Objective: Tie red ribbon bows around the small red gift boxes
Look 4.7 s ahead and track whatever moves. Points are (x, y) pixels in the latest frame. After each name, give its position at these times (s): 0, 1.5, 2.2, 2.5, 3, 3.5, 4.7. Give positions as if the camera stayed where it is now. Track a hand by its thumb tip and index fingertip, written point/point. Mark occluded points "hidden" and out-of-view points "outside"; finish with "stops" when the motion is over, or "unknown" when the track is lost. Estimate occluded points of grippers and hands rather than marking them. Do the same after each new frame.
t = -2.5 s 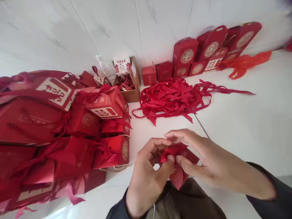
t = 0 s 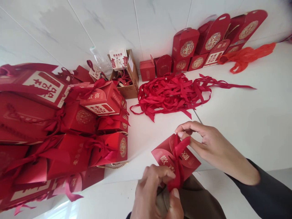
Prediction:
red gift box with gold characters: (176, 160) (167, 158) (170, 158) (166, 156) (166, 158) (164, 162) (164, 158)
red ribbon bow: (178, 155) (166, 154) (171, 156) (166, 155) (167, 157) (164, 158) (164, 158)
left hand: (168, 184)/(169, 179) (159, 163)/(152, 156) (162, 181)/(170, 187) (158, 180)/(164, 180) (160, 143)/(164, 142) (156, 170)/(150, 160) (144, 172)/(141, 156)
right hand: (178, 132)/(175, 134) (176, 147)/(171, 133) (165, 132)/(173, 140) (168, 134)/(170, 134) (176, 165)/(179, 174) (173, 140)/(168, 128) (177, 164)/(167, 123)

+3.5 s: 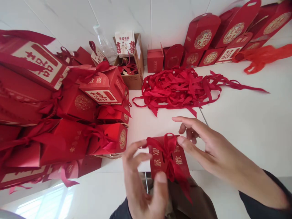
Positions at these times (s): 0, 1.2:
left hand: (158, 166)/(152, 155) (144, 166)/(142, 150)
right hand: (179, 137)/(173, 123) (179, 161)/(173, 119)

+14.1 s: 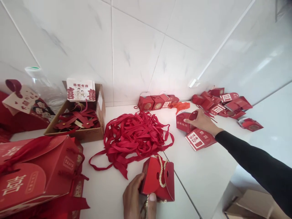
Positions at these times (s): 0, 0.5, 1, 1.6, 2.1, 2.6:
dark red gift box: (186, 122) (177, 126) (177, 126) (177, 126) hidden hidden
small red hexagonal gift box: (146, 103) (145, 102) (159, 100) (172, 128) (174, 129) (174, 129)
red gift box with open flap and rope handle: (158, 102) (158, 102) (158, 102) (158, 102) (158, 102) (153, 105)
right hand: (187, 117)/(192, 113) (153, 104)/(156, 100) (159, 100)/(166, 95) (172, 129)/(177, 121) (169, 123)/(175, 114) (151, 106)/(155, 103)

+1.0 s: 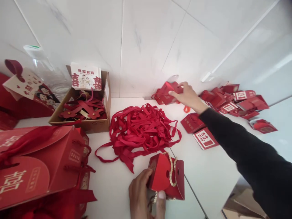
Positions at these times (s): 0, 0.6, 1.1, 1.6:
small red hexagonal gift box: (170, 92) (180, 123) stops
right hand: (168, 93)/(176, 88) (180, 125)/(185, 116) (177, 118)/(183, 110) (157, 99)/(162, 96)

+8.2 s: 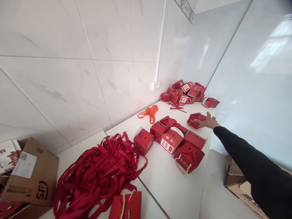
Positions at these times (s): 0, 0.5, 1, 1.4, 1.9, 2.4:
small red hexagonal gift box: (144, 141) (144, 141) (144, 141) (144, 144) (151, 146) (148, 150)

